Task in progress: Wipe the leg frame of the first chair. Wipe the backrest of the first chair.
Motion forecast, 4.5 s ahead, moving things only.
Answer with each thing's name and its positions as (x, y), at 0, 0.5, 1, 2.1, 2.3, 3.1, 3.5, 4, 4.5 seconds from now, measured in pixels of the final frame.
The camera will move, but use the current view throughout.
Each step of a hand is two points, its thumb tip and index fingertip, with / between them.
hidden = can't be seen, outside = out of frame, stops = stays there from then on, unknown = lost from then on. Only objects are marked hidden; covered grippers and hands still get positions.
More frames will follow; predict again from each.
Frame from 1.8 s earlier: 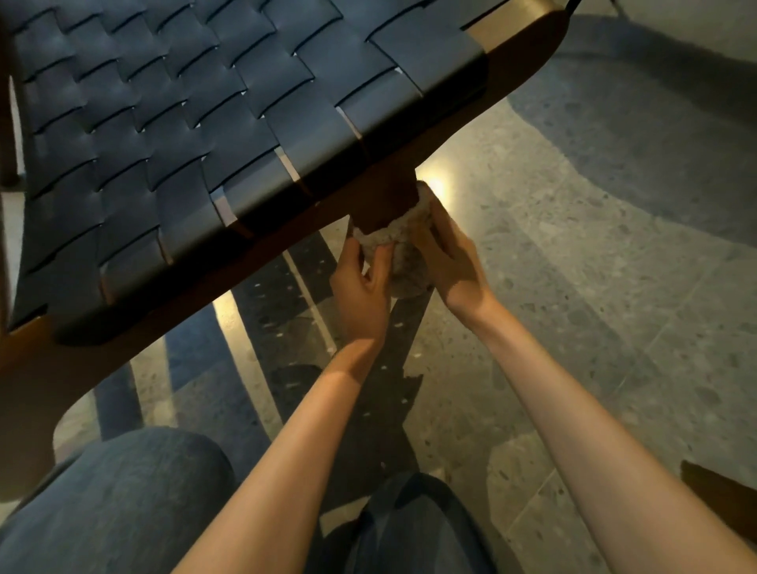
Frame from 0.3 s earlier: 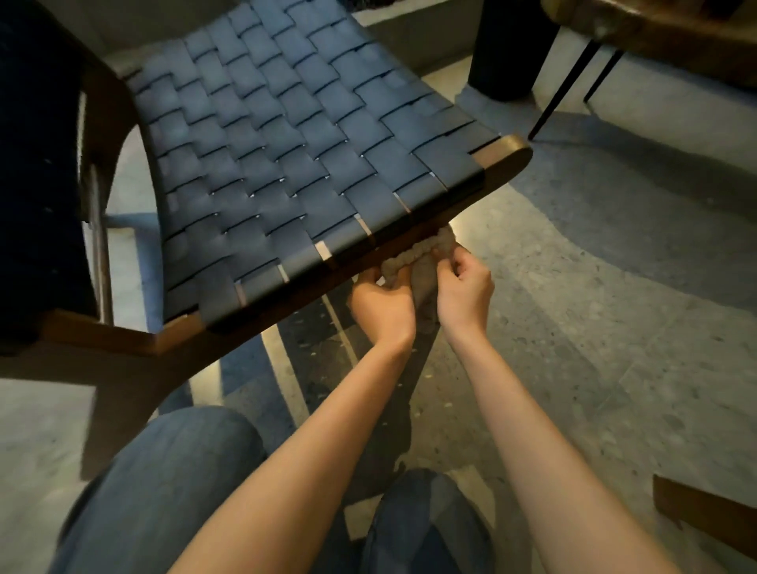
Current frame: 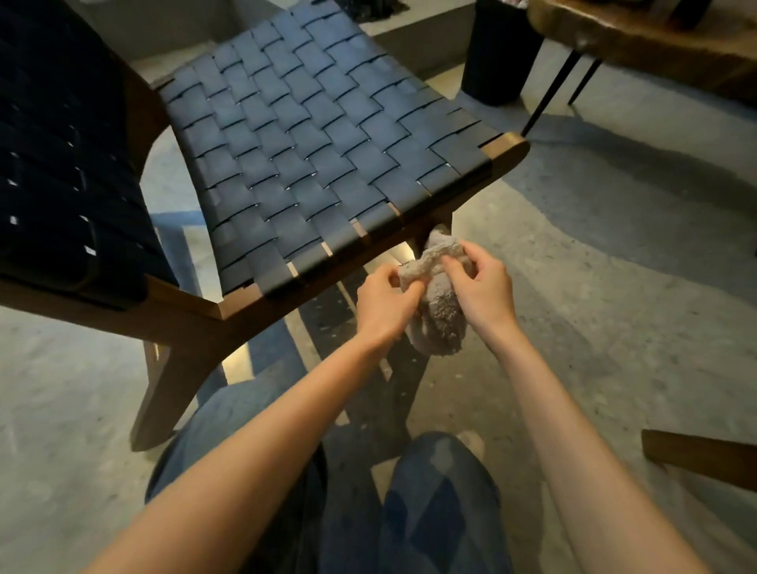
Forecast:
fluffy grey cleaning cloth: (435, 298) (413, 311) hidden hidden hidden outside outside outside (98, 197)
left hand: (423, 277)/(414, 275) (401, 263)/(390, 266) unknown
right hand: (446, 253)/(442, 240) (428, 253)/(405, 236) unknown

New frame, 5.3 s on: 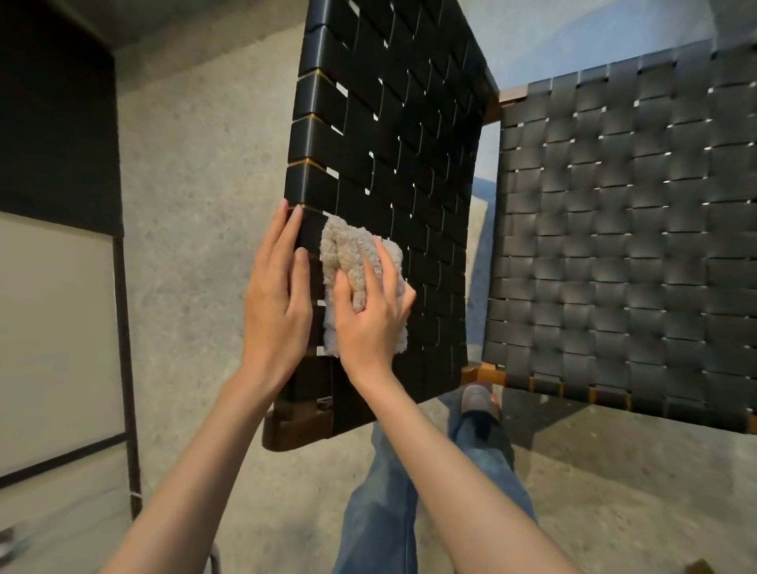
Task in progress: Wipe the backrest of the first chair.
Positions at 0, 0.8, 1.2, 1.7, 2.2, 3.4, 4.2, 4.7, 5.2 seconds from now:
fluffy grey cleaning cloth: (357, 272) (438, 287) (347, 188) (427, 208) (390, 168) (367, 55) (460, 188) (346, 37) (292, 156)
left hand: (305, 250)/(293, 204) (332, 209)/(309, 144) (295, 188)/(291, 144) (347, 159)/(334, 97) (333, 132)/(317, 67) (333, 77)/(313, 14) (351, 58)/outside (302, 101)/(306, 61) (168, 206)/(189, 166)
right hand: (339, 273)/(354, 240) (437, 278)/(447, 274) (331, 192)/(352, 161) (424, 200)/(441, 196) (377, 170)/(391, 147) (348, 54)/(366, 31) (467, 173)/(475, 181) (343, 21)/(365, 4) (275, 183)/(284, 141)

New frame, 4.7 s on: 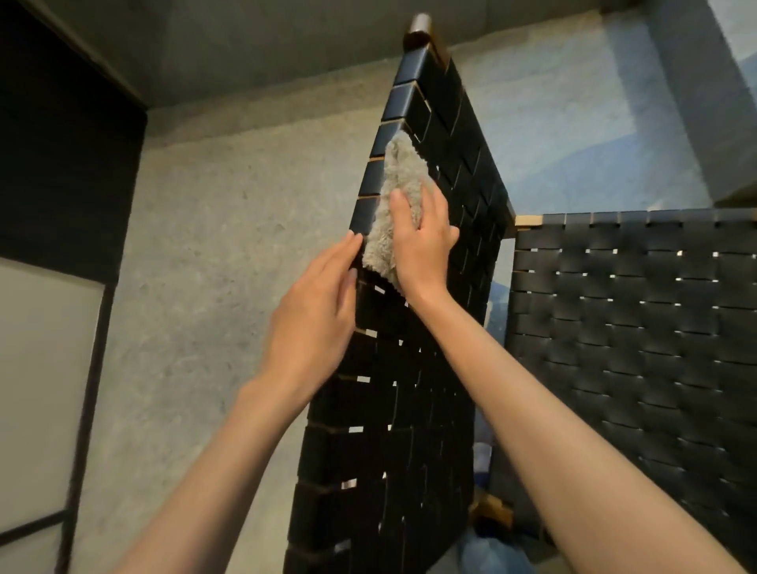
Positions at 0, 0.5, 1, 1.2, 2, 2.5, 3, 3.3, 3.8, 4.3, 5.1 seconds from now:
fluffy grey cleaning cloth: (397, 201) (335, 322) (312, 549) (323, 470) (412, 84) (431, 57) (426, 53) (398, 170) (330, 441) outside outside
left hand: (352, 270)/(360, 230) (194, 367)/(225, 322) (187, 396)/(230, 341) (204, 329)/(246, 277) (361, 35)/(398, 11) outside outside (402, 34)/(454, 30) (315, 299)/(374, 318) (298, 446)/(352, 493) (235, 413)/(271, 458)
right hand: (399, 193)/(419, 173) (312, 345)/(327, 303) (281, 549)/(303, 500) (292, 473)/(308, 411) (403, 60)/(447, 21) (414, 43)/(430, 27) (432, 21)/(465, 46) (385, 140)/(423, 152) (308, 435)/(346, 452) outside outside

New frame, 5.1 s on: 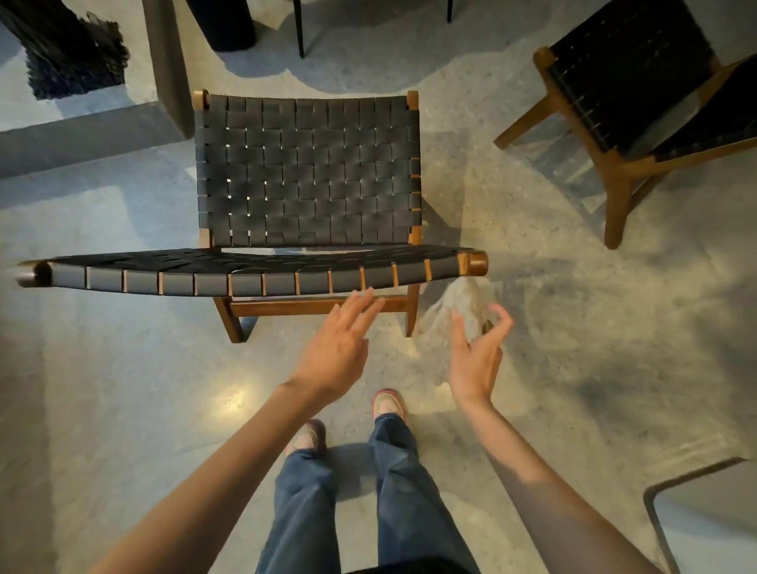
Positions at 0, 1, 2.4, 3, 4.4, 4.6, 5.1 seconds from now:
fluffy grey cleaning cloth: (457, 312) (329, 362) (422, 273) (415, 264) (410, 252) (405, 260) (398, 270)
left hand: (366, 335)/(381, 293) (320, 346)/(328, 346) (338, 275)/(355, 262) (341, 271)/(357, 260) (340, 268)/(360, 259) (340, 267)/(360, 257) (340, 276)/(357, 263)
right hand: (457, 314)/(484, 304) (325, 358)/(332, 343) (392, 260)/(416, 261) (408, 271)/(406, 259) (398, 261)/(397, 252) (395, 271)/(389, 255) (400, 281)/(390, 264)

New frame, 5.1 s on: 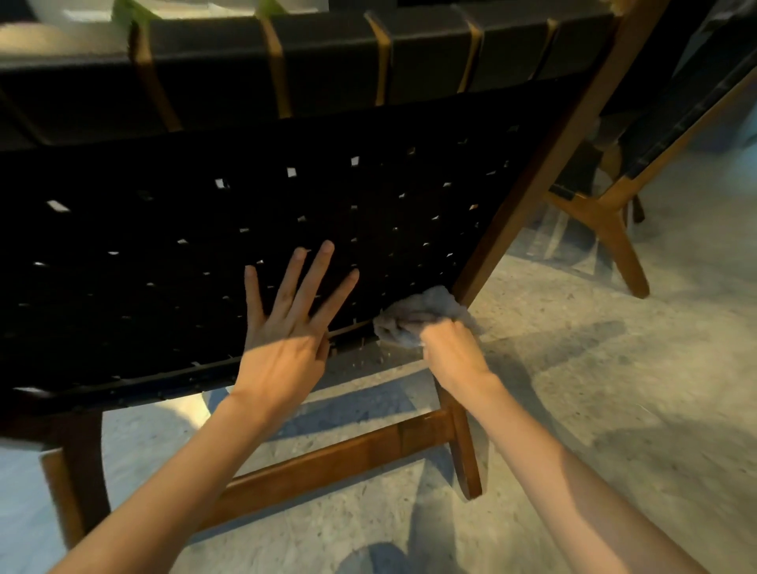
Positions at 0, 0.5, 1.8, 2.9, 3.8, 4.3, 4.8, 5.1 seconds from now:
fluffy grey cleaning cloth: (420, 315) (447, 160) (379, 306) (358, 334) (290, 187) (316, 329) (288, 342) (207, 234)
left hand: (317, 327)/(346, 263) (293, 299)/(307, 220) (252, 320)/(256, 247) (233, 311)/(245, 247) (164, 318)/(154, 241) (174, 316)/(167, 259) (166, 335)/(152, 274) (133, 327)/(101, 257)
right hand: (429, 333)/(403, 313) (447, 185)/(422, 164) (406, 332)/(373, 301) (358, 361)/(326, 332) (279, 238)/(250, 209) (310, 362)/(283, 341) (309, 361)/(292, 353) (235, 293)/(182, 224)

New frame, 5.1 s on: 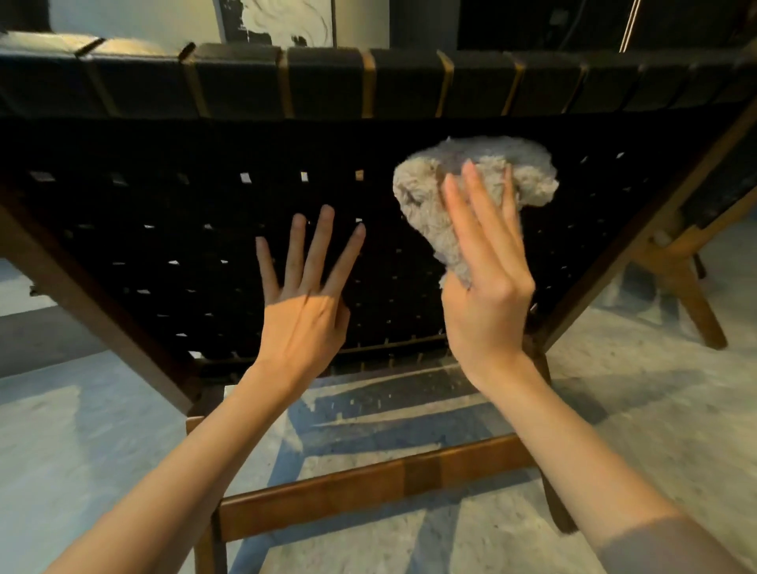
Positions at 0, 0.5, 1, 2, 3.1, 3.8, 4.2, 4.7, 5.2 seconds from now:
fluffy grey cleaning cloth: (471, 195) (437, 208) (407, 337) (375, 209) (304, 180) (325, 343) (241, 322) (215, 203) (287, 346)
left hand: (333, 290)/(350, 223) (308, 280)/(330, 204) (293, 309)/(313, 242) (264, 308)/(267, 228) (231, 315)/(229, 237) (204, 335)/(206, 262) (143, 300)/(31, 250) (106, 278)/outside (107, 286)/(4, 215)
right hand: (470, 245)/(462, 185) (414, 255)/(398, 187) (403, 370)/(374, 324) (363, 258)/(340, 224) (290, 226)/(257, 161) (331, 402)/(312, 382) (278, 350)/(214, 328) (211, 237)/(161, 202) (289, 387)/(271, 372)

